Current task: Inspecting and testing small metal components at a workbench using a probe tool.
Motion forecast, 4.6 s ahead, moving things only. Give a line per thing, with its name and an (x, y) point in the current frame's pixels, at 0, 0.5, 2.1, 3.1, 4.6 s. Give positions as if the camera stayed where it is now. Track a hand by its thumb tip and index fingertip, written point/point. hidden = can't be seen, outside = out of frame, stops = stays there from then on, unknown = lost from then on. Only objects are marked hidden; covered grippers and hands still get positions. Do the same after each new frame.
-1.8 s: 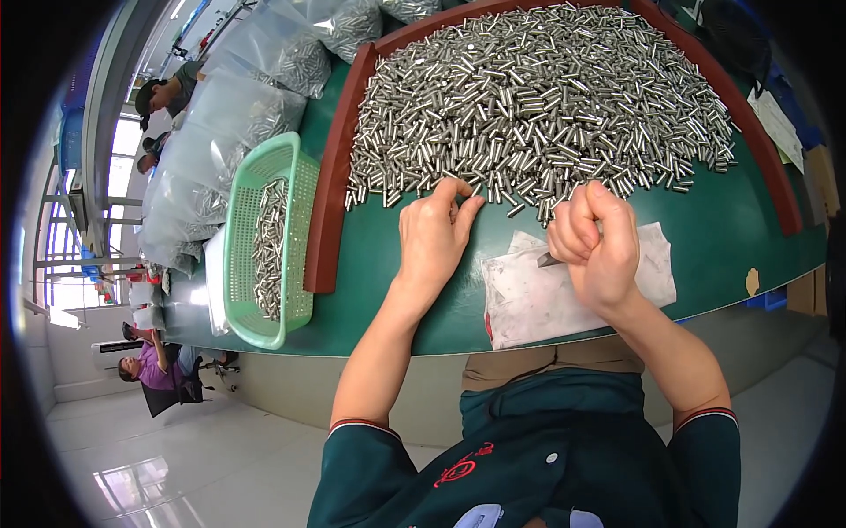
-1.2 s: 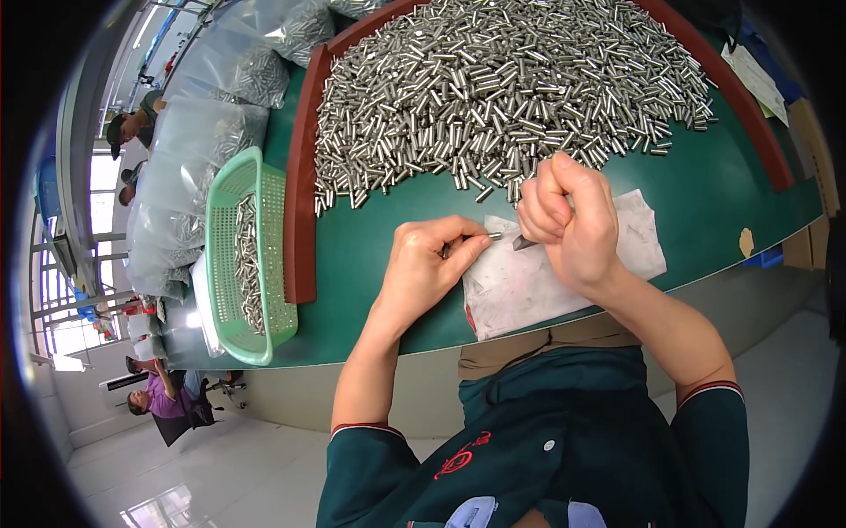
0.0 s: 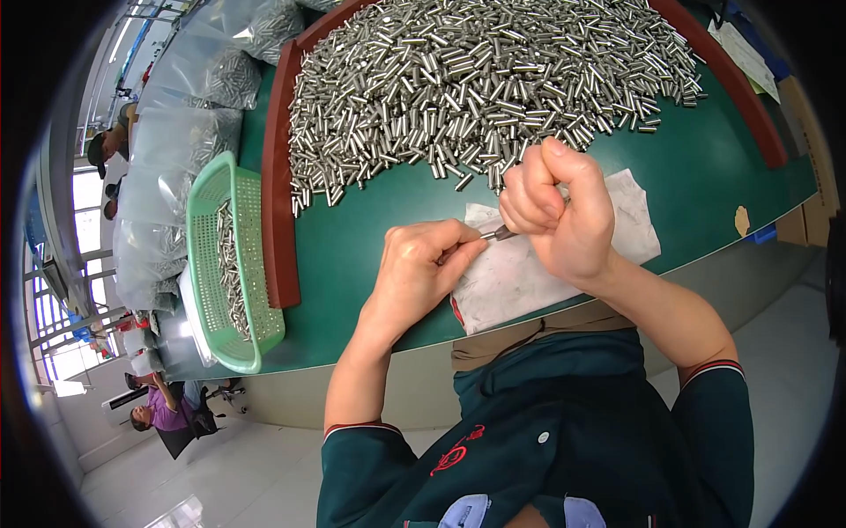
small metal tube: (488, 236) (486, 236) (455, 197) hidden hidden
left hand: (473, 245)/(464, 243) (471, 242)/(462, 242) (431, 202)/(435, 198) (175, 249)/(178, 240) (481, 239)/(475, 236)
right hand: (545, 142)/(556, 206) (523, 152)/(542, 217) (534, 140)/(549, 208) (537, 146)/(550, 209) (560, 140)/(570, 206)

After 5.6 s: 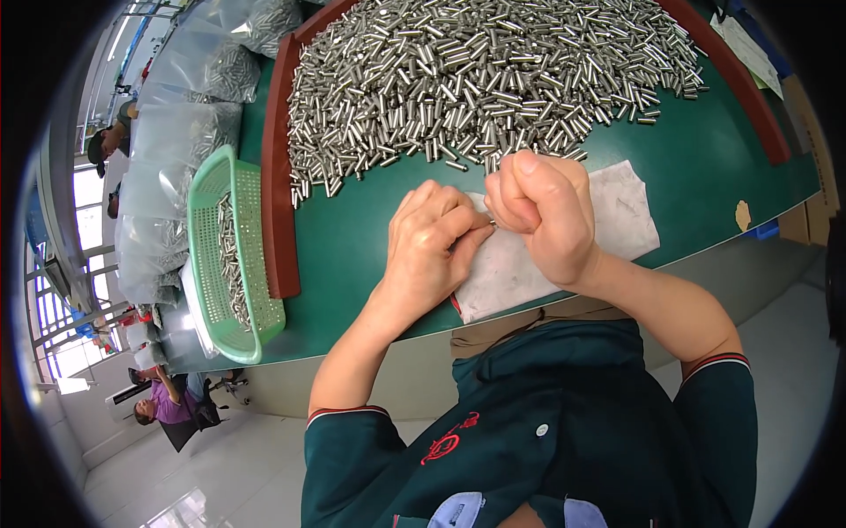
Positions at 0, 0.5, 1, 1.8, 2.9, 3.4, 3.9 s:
small metal tube: (490, 224) (463, 203) hidden hidden hidden hidden hidden
small metal tube: hidden hidden hidden hidden (452, 166) (429, 168) (407, 165)
left hand: (480, 230)/(474, 227) (456, 209)/(456, 204) (394, 172)/(419, 190) (418, 176)/(415, 170) (443, 177)/(432, 177) (419, 173)/(419, 177) (396, 159)/(413, 162)
right hand: (517, 161)/(532, 219) (571, 135)/(571, 201) (568, 128)/(574, 193) unknown

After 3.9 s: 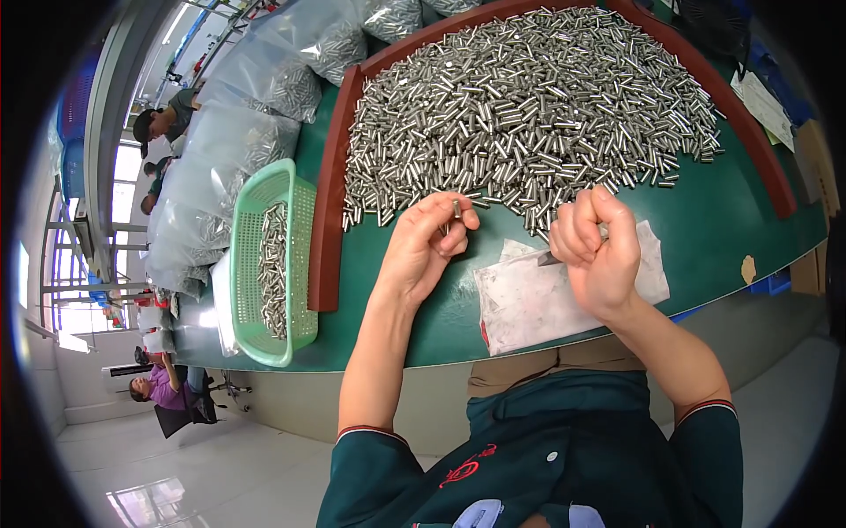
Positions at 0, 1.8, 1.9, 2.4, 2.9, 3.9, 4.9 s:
metal probe tool: hidden (550, 258) (547, 260) (548, 260) (550, 259) (534, 265) hidden
small metal tube: hidden (493, 210) (484, 210) (472, 213) (472, 221) (517, 269) (509, 257)
left hand: (449, 202)/(463, 206) (480, 218)/(472, 217) (476, 215)/(470, 217) (460, 213)/(466, 206) (465, 212)/(469, 215) (505, 274)/(498, 271) (494, 256)/(488, 257)

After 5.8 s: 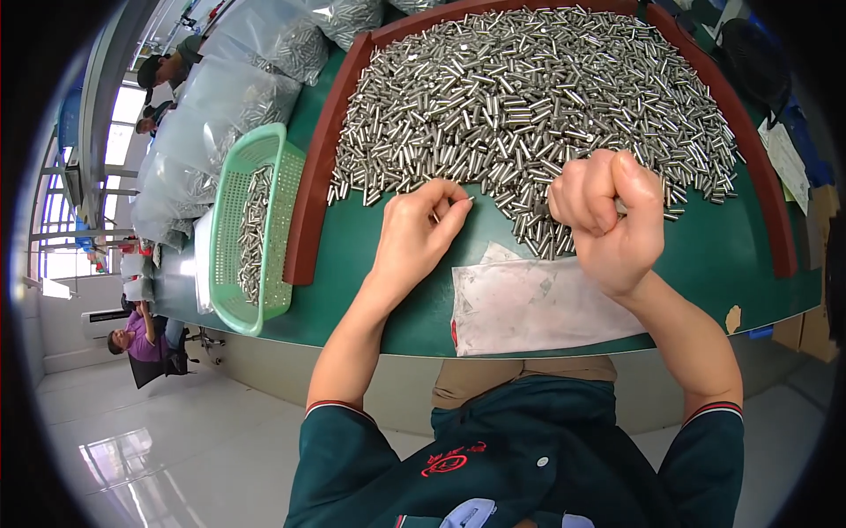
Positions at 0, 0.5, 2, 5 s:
small metal tube: (469, 199) (496, 268) hidden hidden
left hand: (458, 207)/(455, 207) (480, 276)/(474, 274) (409, 183)/(418, 199) (444, 199)/(434, 196)

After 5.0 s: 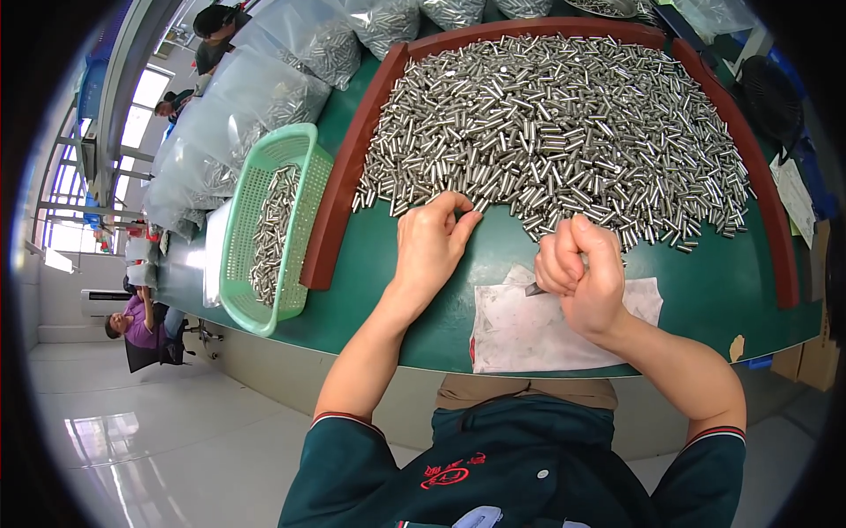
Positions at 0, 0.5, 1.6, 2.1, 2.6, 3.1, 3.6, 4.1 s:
small metal tube: hidden (478, 212) (470, 206) (482, 207) (483, 214) (510, 292) (512, 291) hidden
left hand: (472, 218)/(462, 214) (463, 217)/(461, 215) (458, 196)/(468, 205) (474, 212)/(479, 205) (476, 219)/(486, 221) (504, 295)/(495, 291) (505, 297)/(495, 290) (328, 221)/(343, 218)

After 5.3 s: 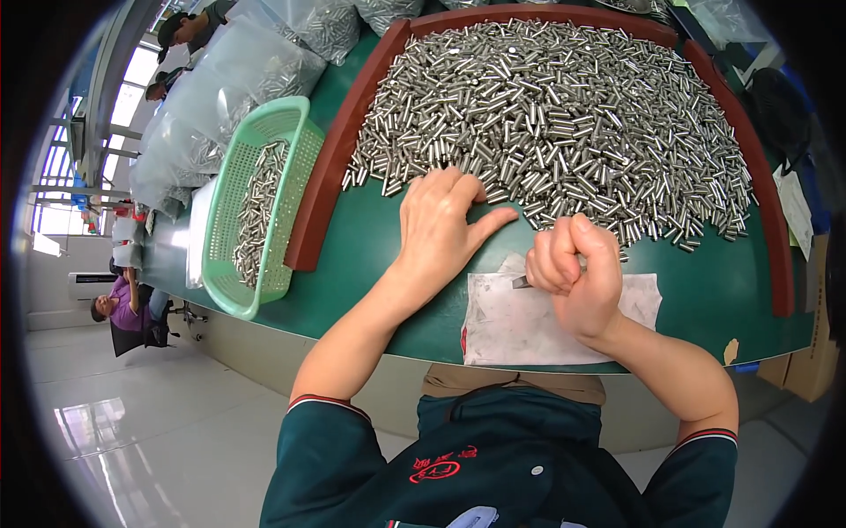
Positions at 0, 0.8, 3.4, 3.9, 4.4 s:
small metal tube: hidden (488, 219) (474, 189) hidden hidden
left hand: (497, 210)/(475, 200) (481, 222)/(479, 210) (463, 178)/(482, 184) (488, 208)/(485, 199) (488, 207)/(485, 200)

